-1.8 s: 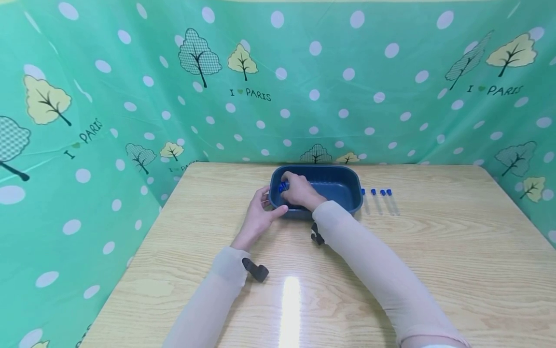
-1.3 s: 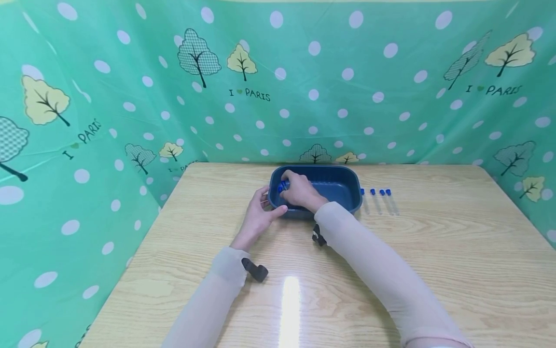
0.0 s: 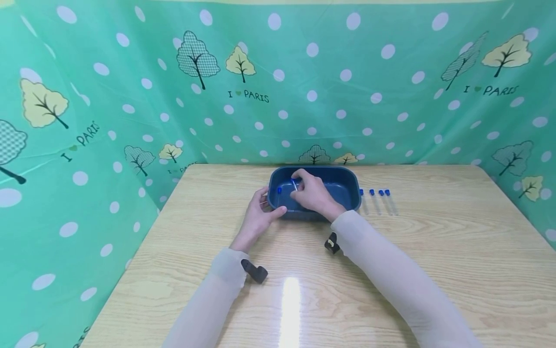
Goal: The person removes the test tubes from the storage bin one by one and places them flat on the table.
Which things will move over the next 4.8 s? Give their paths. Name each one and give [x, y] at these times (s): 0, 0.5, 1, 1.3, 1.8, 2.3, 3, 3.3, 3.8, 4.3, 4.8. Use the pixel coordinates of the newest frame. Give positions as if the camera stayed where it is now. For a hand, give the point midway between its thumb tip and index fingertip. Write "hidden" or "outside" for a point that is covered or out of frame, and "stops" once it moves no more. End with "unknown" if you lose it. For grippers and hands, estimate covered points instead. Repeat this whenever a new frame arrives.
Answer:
clear test tube with blue cap: [296, 188] [300, 188] [305, 187] [309, 187] [312, 186] [319, 186] [325, 185] [328, 184] [332, 184] [334, 185] [342, 185]
right hand: [289, 184] [294, 184] [300, 183] [303, 183] [309, 184] [315, 182] [320, 180] [324, 180] [328, 180] [330, 181] [338, 182]

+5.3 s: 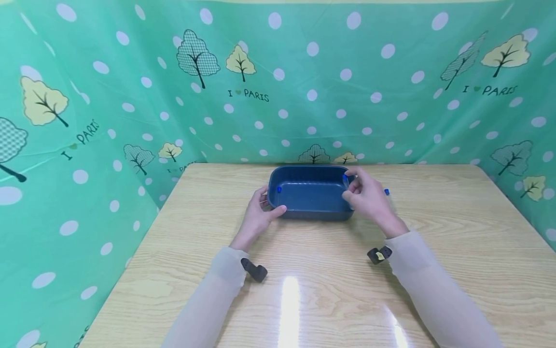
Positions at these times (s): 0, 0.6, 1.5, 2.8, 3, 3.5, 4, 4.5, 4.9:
clear test tube with blue cap: [348, 187] [360, 187] [368, 186] [383, 187] [384, 188] [389, 189] [392, 191] [395, 192] [398, 192]
right hand: [344, 183] [357, 183] [366, 182] [380, 183] [382, 183] [386, 185] [391, 186] [394, 185] [396, 186]

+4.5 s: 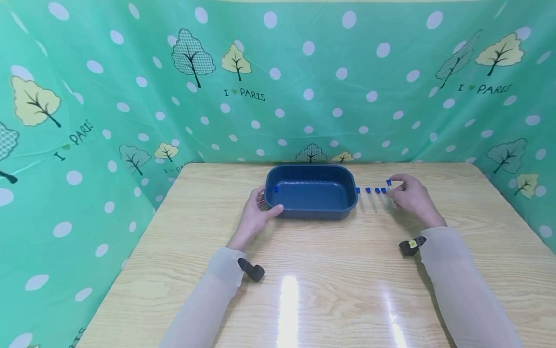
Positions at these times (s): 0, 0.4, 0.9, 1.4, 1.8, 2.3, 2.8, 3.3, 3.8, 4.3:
clear test tube with blue cap: [392, 190] [394, 191] [397, 192] [397, 196] [397, 197] stops
right hand: [390, 184] [393, 185] [396, 186] [397, 190] [397, 192] [396, 193] [396, 194] [396, 194] [396, 192] [396, 187]

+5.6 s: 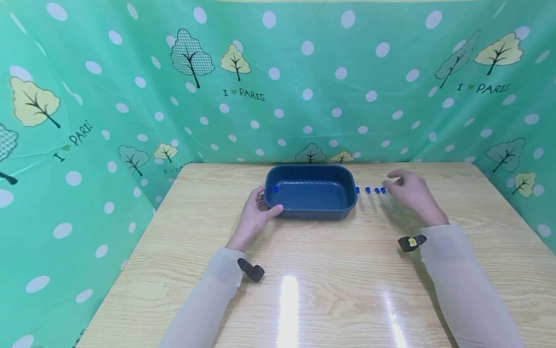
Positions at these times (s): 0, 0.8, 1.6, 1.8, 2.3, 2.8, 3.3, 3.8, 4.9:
right hand: [386, 178] [378, 177] [364, 182] [361, 182] [353, 183] [341, 181] [329, 182] [319, 186] [297, 186]

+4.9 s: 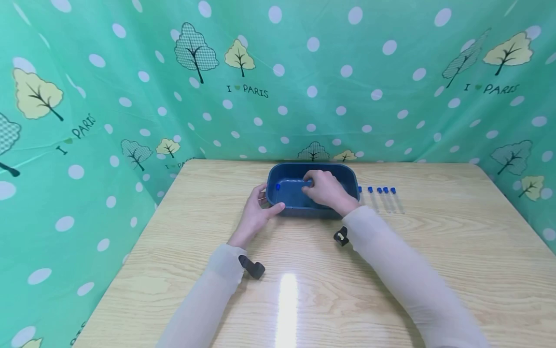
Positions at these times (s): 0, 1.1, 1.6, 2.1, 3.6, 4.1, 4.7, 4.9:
right hand: [300, 185] [280, 188] [275, 188] [273, 188] [273, 193] [273, 193] stops

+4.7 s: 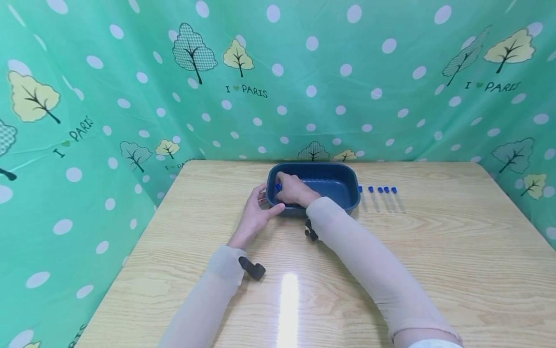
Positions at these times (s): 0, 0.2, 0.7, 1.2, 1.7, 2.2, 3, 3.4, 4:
clear test tube with blue cap: [279, 193] [279, 192] [281, 187] [283, 185] [287, 186] [296, 186] [313, 187] [322, 187] [338, 187]
right hand: [273, 190] [272, 189] [272, 184] [274, 182] [279, 183] [288, 183] [307, 184] [317, 184] [332, 185]

